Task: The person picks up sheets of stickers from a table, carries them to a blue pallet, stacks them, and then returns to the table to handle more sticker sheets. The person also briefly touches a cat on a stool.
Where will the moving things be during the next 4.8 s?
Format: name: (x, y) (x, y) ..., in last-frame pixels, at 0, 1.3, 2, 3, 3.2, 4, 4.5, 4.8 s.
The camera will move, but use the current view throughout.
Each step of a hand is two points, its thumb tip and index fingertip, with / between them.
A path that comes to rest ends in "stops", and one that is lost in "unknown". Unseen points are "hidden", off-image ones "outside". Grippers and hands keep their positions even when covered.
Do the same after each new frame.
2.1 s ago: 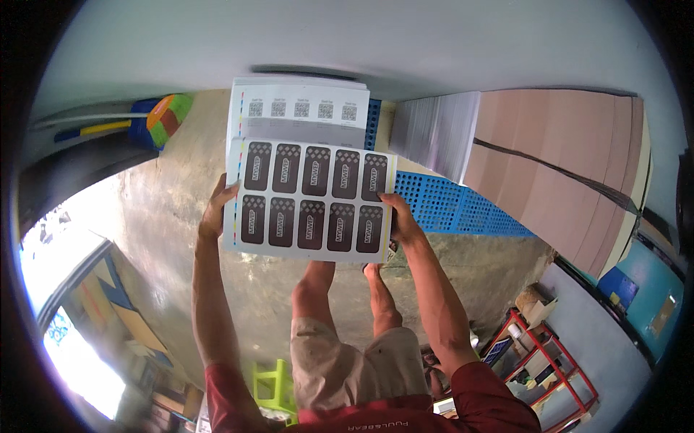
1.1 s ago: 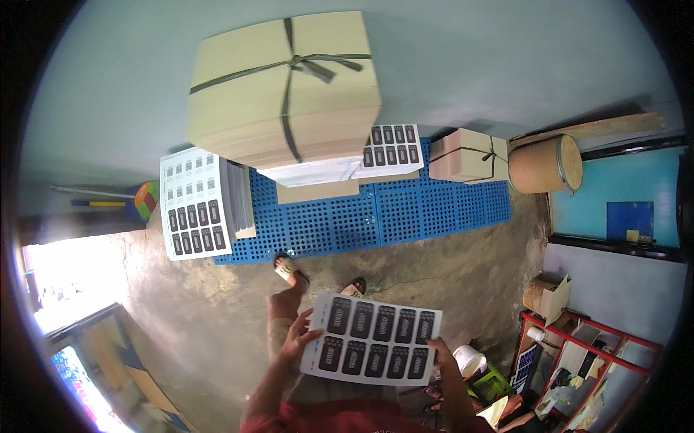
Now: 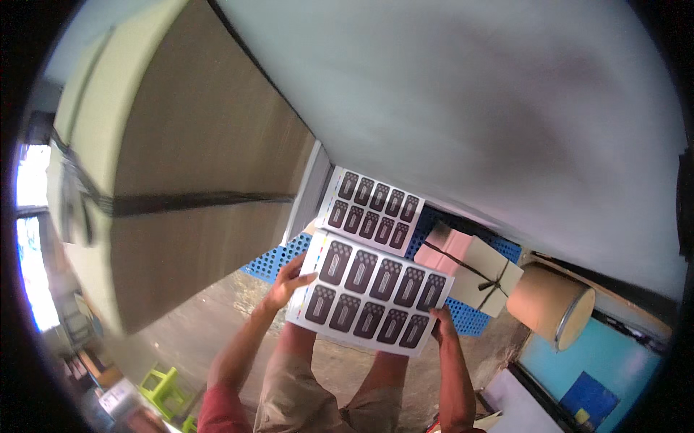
batch of brown MYWEP sticker sheets: (368, 297) (377, 262) (374, 271) (377, 246) (375, 245) (363, 244) (375, 251) (377, 286)
left hand: (314, 278)/(317, 256) (284, 266)/(295, 240) (281, 260)/(279, 241) (341, 271)/(327, 260) (341, 272)/(339, 266) (341, 272)/(343, 265) (338, 274)/(320, 267) (357, 278)/(329, 275)
right hand: (431, 309)/(425, 298) (442, 271)/(435, 258) (436, 257)/(432, 249) (396, 281)/(402, 274) (394, 283)/(400, 275) (392, 283)/(412, 272) (395, 300)/(431, 281) (414, 310)/(437, 302)

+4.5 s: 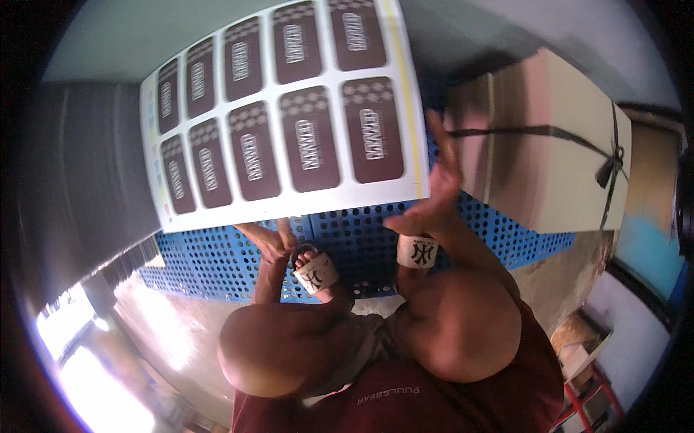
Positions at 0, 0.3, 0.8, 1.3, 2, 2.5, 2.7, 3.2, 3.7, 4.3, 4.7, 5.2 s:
batch of brown MYWEP sticker sheets: (246, 102) (171, 145) (129, 200) (162, 169) (240, 99) (241, 104) (241, 103) (244, 100) (239, 103) stops
left hand: (279, 215)/(233, 211) (307, 207)/(230, 214) (235, 232)/(191, 221) (227, 199)/(211, 187) (252, 207)/(218, 179) (250, 213)/(215, 180) (249, 214)/(214, 181) (254, 215)/(214, 179) (235, 229)/(214, 185) (182, 234)/(179, 208) (172, 238)/(172, 202) (167, 238)/(176, 200)
right hand: (384, 218)/(445, 129) (429, 221)/(486, 159) (466, 185)/(461, 87) (452, 177)/(439, 84) (491, 98)/(449, 85) (497, 101)/(457, 89) (503, 101)/(464, 89) (512, 99)/(472, 88) (511, 97)/(472, 87) (506, 92)/(473, 63) (439, 70)/(425, 51) (451, 62)/(434, 44)

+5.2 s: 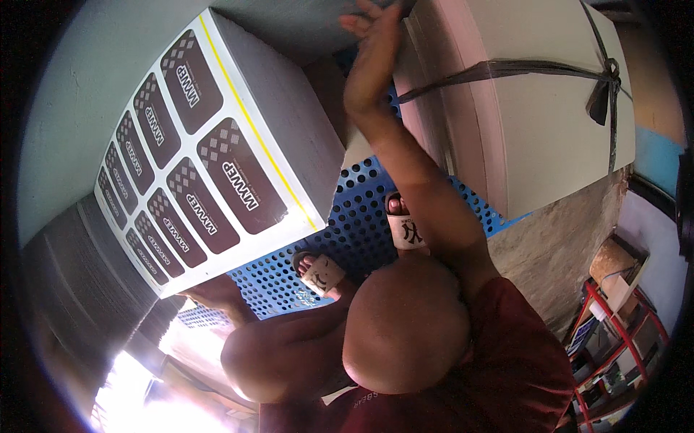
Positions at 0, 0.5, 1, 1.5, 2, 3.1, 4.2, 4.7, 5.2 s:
left hand: (174, 294)/(171, 257) (174, 290)/(170, 254) (196, 291)/(187, 269) (195, 308)/(143, 290) (180, 302)/(166, 299) (190, 289)/(168, 284) (222, 270)/(190, 259) (203, 266)/(183, 246) (316, 337)/(282, 320)
right hand: (346, 26)/(328, 12) (294, 19)/(295, 19) (351, 273)/(350, 174) (343, 250)/(336, 163) (333, 231)/(326, 153) (356, 198)/(349, 123) (327, 220)/(324, 147) (342, 208)/(316, 144) (520, 266)/(522, 245)

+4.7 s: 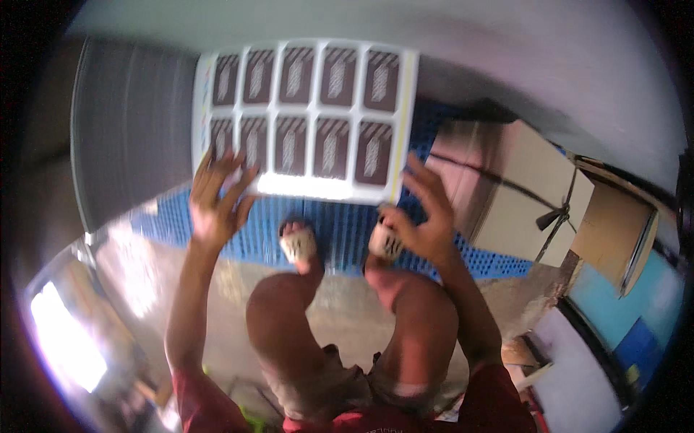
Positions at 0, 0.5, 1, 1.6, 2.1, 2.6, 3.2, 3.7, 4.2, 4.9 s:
smaller cardboard bundle tied with black strap: (512, 189) (512, 189) (512, 189) (510, 188) (516, 184) (520, 190) (574, 327) (594, 411) (101, 103) (247, 50)
left hand: (258, 194)/(252, 170) (306, 286)/(281, 264) (346, 407)/(339, 406) (459, 381)/(449, 374) (469, 397)/(460, 391) (482, 393)/(468, 385) (434, 345)/(445, 324) (364, 282)/(389, 244) (220, 200)/(256, 152) (250, 168)/(276, 141)
right hand: (391, 208)/(407, 170) (455, 299)/(462, 287) (522, 354)/(525, 340) (533, 197)/(543, 177) (531, 202)/(542, 198) (545, 224)/(560, 214) (625, 357)/(647, 341) unknown

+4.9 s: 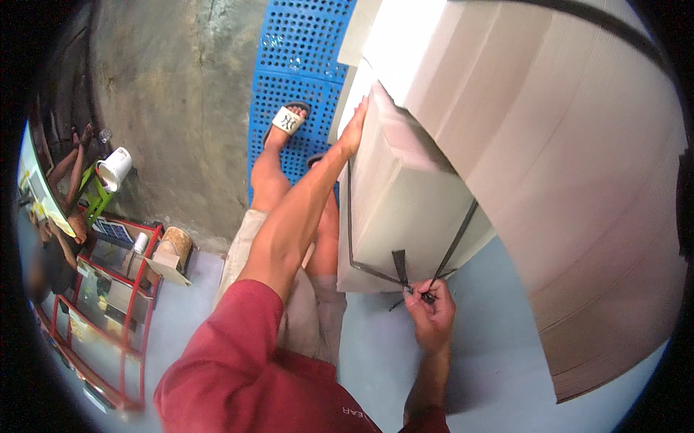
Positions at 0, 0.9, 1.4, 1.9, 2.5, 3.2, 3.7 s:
smaller cardboard bundle tied with black strap: (407, 200) (376, 198) stops
left hand: (359, 97)/(369, 98) (223, 162)/(216, 158) (212, 252)/(209, 245) (175, 174)/(172, 175) (98, 12)/(103, 24) unknown
right hand: (411, 300)/(422, 293) (389, 314)/(405, 300) (333, 319)/(331, 324) (310, 239)/(310, 244) outside/(286, 4) unknown

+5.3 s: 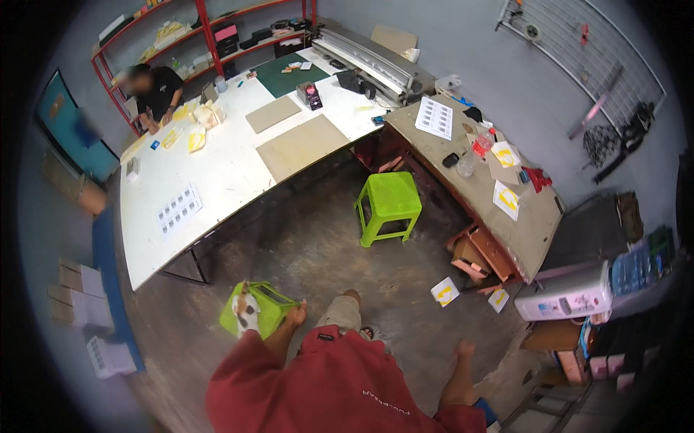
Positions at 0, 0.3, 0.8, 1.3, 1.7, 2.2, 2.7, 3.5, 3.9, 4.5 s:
left hand: (327, 296)/(328, 305) (345, 277)/(340, 284) (354, 233)/(351, 239) (365, 259)/(363, 267) (375, 288)/(375, 299) (366, 361)/(370, 361) (363, 381)/(369, 382) (249, 425)/(259, 427) (175, 417)/(182, 418) (164, 390)/(168, 393)
right hand: (475, 348)/(479, 348) (468, 274)/(466, 276) (457, 285)/(457, 288) (458, 228)/(458, 234) (412, 206)/(414, 207) (386, 256)/(388, 255) (295, 292)/(301, 285) (213, 334)/(220, 329) (181, 336)/(187, 334) (122, 320)/(124, 317)

